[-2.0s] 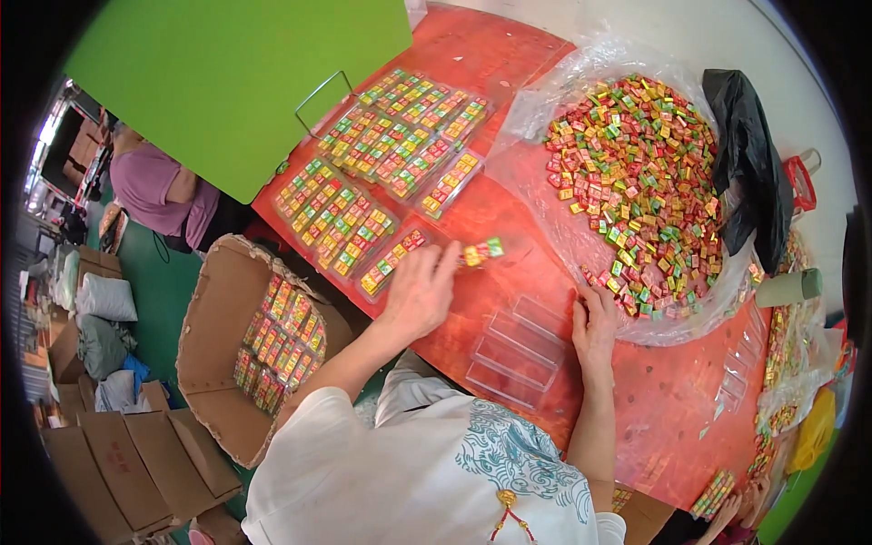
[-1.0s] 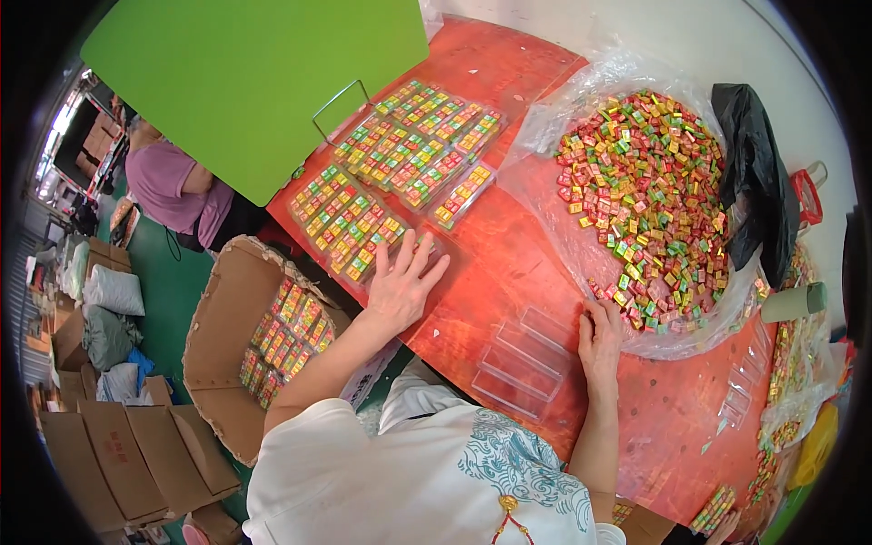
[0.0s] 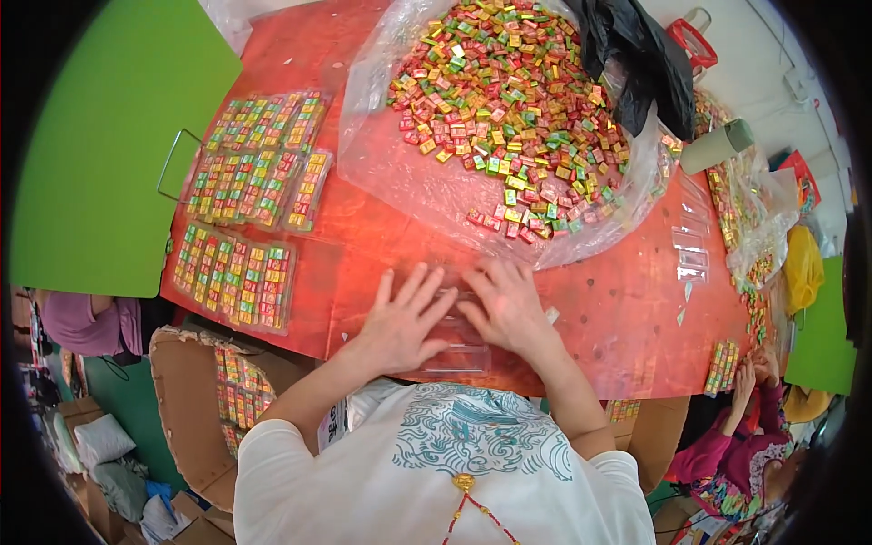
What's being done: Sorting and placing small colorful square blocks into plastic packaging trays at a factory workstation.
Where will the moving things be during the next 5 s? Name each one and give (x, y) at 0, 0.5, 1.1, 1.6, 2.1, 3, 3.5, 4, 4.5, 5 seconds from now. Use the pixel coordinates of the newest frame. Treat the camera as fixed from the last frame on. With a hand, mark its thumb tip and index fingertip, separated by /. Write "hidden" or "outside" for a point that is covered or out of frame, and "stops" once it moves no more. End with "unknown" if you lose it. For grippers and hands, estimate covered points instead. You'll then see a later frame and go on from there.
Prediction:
row of small colorful blocks: hidden hidden hidden hidden hidden (445, 210) (445, 210) (442, 210) (443, 210) (463, 213)
left hand: (441, 338)/(446, 287) (444, 334)/(451, 286) (472, 225)/(476, 203) (443, 161)/(440, 141) (415, 191)/(420, 168) (425, 197)/(427, 181) (416, 194)/(413, 180) (410, 210)/(403, 194) (421, 221)/(415, 193) (452, 222)/(454, 201)
right hand: (466, 304)/(472, 273) (467, 301)/(469, 266) (512, 238)/(515, 228) (487, 174)/(490, 148) (476, 203)/(479, 188) (456, 199)/(454, 191) (472, 199)/(477, 194) (469, 208)/(471, 204) (470, 211)/(479, 200) (471, 234)/(484, 215)

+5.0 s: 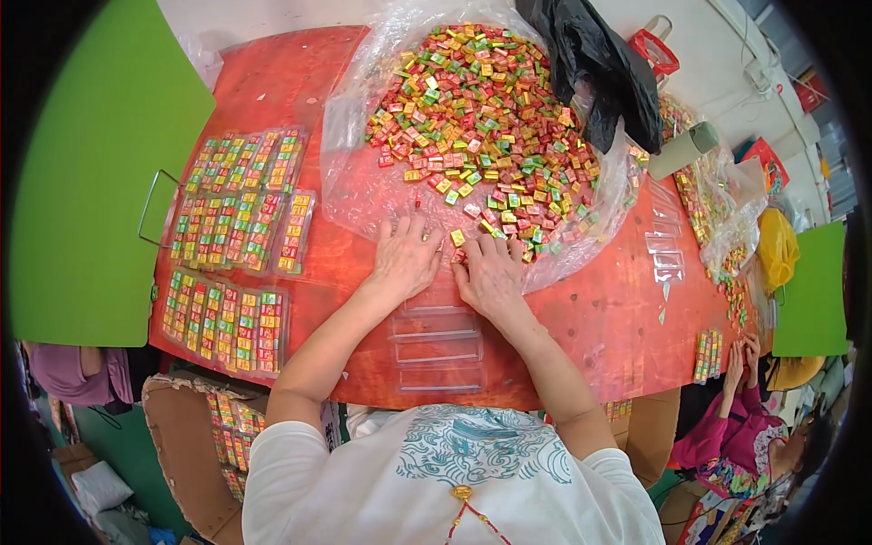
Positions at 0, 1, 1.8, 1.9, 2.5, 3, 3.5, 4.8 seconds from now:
row of small colorful blocks: (447, 245) (445, 243) (425, 243) (423, 239) (437, 288) (437, 293) (438, 293) (428, 296)
left hand: (437, 255)/(437, 234) (438, 253)/(436, 230) (408, 251)/(413, 227) (408, 247)/(413, 226) (420, 297)/(424, 276) (413, 310)/(414, 275) (412, 307)/(411, 274) (433, 323)/(442, 295)
right hand: (456, 265)/(467, 246) (455, 250)/(451, 232) (436, 254)/(431, 230) (434, 252)/(429, 230) (453, 296)/(447, 274) (467, 301)/(460, 282) (473, 297)/(465, 280) (487, 282)/(483, 270)

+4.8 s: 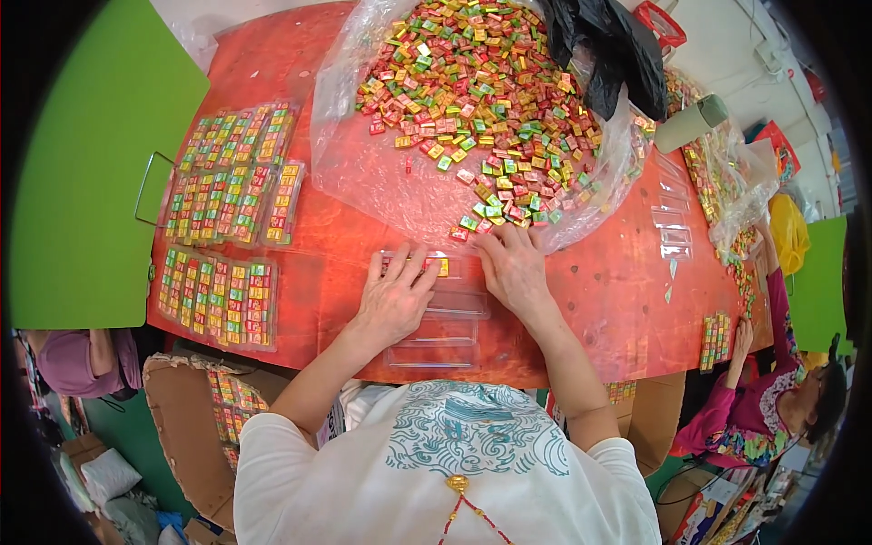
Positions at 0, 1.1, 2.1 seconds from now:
clear plastic packaging tray: (421, 266) (391, 264) (381, 261)
row of small colorful blocks: (421, 266) (391, 264) (382, 261)
left hand: (426, 294)/(436, 264) (380, 291)/(378, 253) (375, 278)/(366, 238)
right hand: (482, 252)/(479, 239) (417, 262)/(419, 252) (428, 243)/(428, 229)

